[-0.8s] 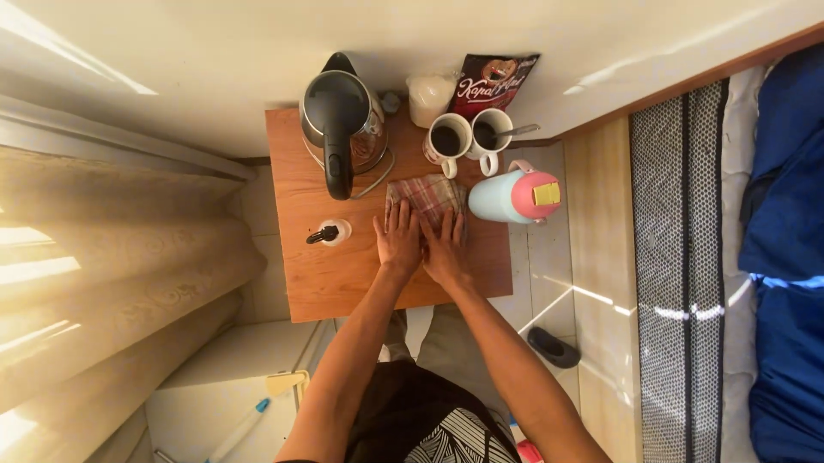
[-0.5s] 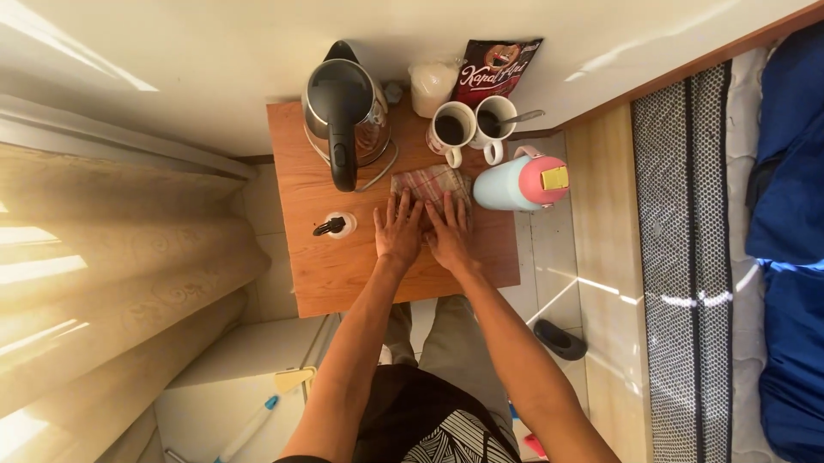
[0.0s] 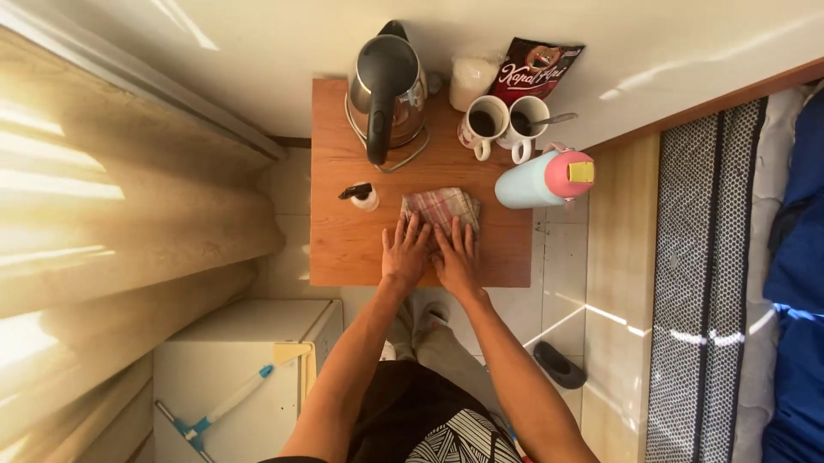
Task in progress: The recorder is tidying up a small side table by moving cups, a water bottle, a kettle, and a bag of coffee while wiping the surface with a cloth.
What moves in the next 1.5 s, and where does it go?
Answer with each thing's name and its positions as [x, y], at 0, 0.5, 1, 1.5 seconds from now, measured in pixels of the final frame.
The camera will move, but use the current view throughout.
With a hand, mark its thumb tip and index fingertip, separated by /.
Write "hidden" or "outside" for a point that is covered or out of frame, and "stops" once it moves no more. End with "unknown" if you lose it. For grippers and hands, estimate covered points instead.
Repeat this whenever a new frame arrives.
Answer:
folded plaid cloth: [440, 215] [448, 253] [444, 254] [437, 216]
left hand: [426, 255]/[426, 223] [436, 296]/[435, 265] [432, 295]/[433, 261] [424, 257]/[426, 224]
right hand: [434, 257]/[437, 225] [449, 297]/[447, 266] [450, 302]/[442, 268] [440, 264]/[434, 232]

